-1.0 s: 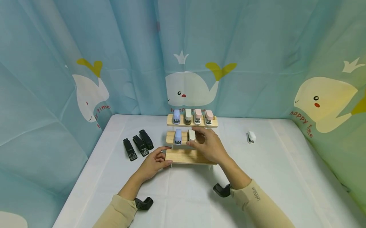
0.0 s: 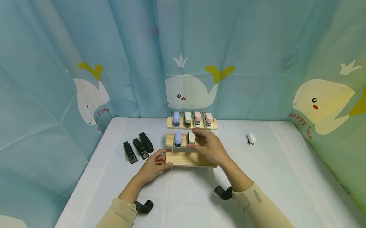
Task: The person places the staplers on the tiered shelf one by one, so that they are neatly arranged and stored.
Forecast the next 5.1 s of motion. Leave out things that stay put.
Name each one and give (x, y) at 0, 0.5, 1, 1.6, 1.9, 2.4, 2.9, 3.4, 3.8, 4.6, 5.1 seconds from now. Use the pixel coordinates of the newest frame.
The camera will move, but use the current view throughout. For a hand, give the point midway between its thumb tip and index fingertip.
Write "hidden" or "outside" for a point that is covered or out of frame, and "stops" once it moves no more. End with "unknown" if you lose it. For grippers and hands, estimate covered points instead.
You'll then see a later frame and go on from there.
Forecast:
right hand: (197, 138) (206, 140) (217, 139) (232, 137) (240, 136) (252, 135) (259, 136) (259, 136) (257, 136) stops

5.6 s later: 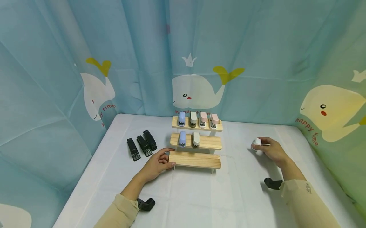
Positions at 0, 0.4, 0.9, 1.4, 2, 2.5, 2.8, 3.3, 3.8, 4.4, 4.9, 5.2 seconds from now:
white mini stapler: (257, 143) (256, 143) (255, 142) (250, 141) (242, 139) (237, 139) (234, 140) (226, 140) (218, 140) (211, 140) stops
right hand: (262, 142) (261, 142) (258, 142) (254, 141) (246, 139) (241, 139) (238, 140) (230, 140) (222, 142) (214, 141) stops

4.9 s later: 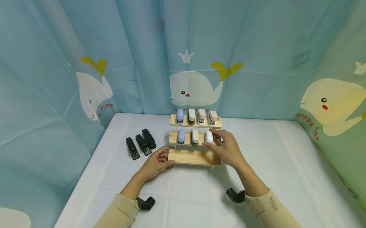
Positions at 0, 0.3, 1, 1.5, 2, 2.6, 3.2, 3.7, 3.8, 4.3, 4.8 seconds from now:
right hand: (214, 136) (214, 136) (215, 137) (216, 138) (222, 140) (229, 144) (229, 150) (223, 157) stops

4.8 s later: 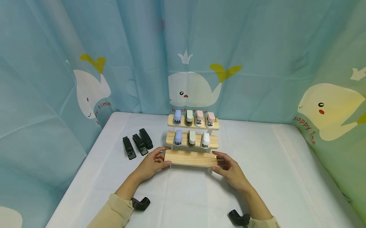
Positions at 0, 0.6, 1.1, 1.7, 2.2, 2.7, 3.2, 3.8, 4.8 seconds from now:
black stapler: (129, 148) (129, 148) (129, 148) (129, 148) (129, 147) (129, 148) (128, 147) (126, 140) (136, 140)
left hand: (178, 156) (172, 152) (156, 141) (140, 138) (137, 141) (137, 144) (136, 143) (133, 135) (144, 136)

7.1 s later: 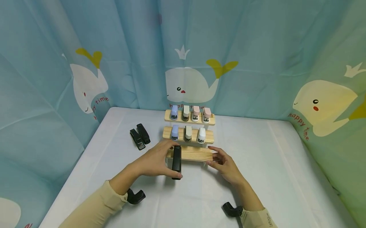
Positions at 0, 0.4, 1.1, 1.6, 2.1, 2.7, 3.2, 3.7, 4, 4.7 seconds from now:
black stapler: (177, 162) (185, 164) (194, 164) (196, 163) (197, 160) (198, 157) stops
left hand: (188, 160) (197, 162) (206, 163) (208, 160) (207, 154) (207, 152) (208, 151) (207, 151) (204, 153) (186, 153)

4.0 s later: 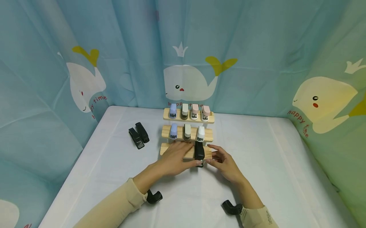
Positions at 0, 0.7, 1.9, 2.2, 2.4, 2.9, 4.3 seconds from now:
left hand: (204, 152) (185, 152) (149, 132) (144, 132) (142, 132) (142, 133) (139, 132)

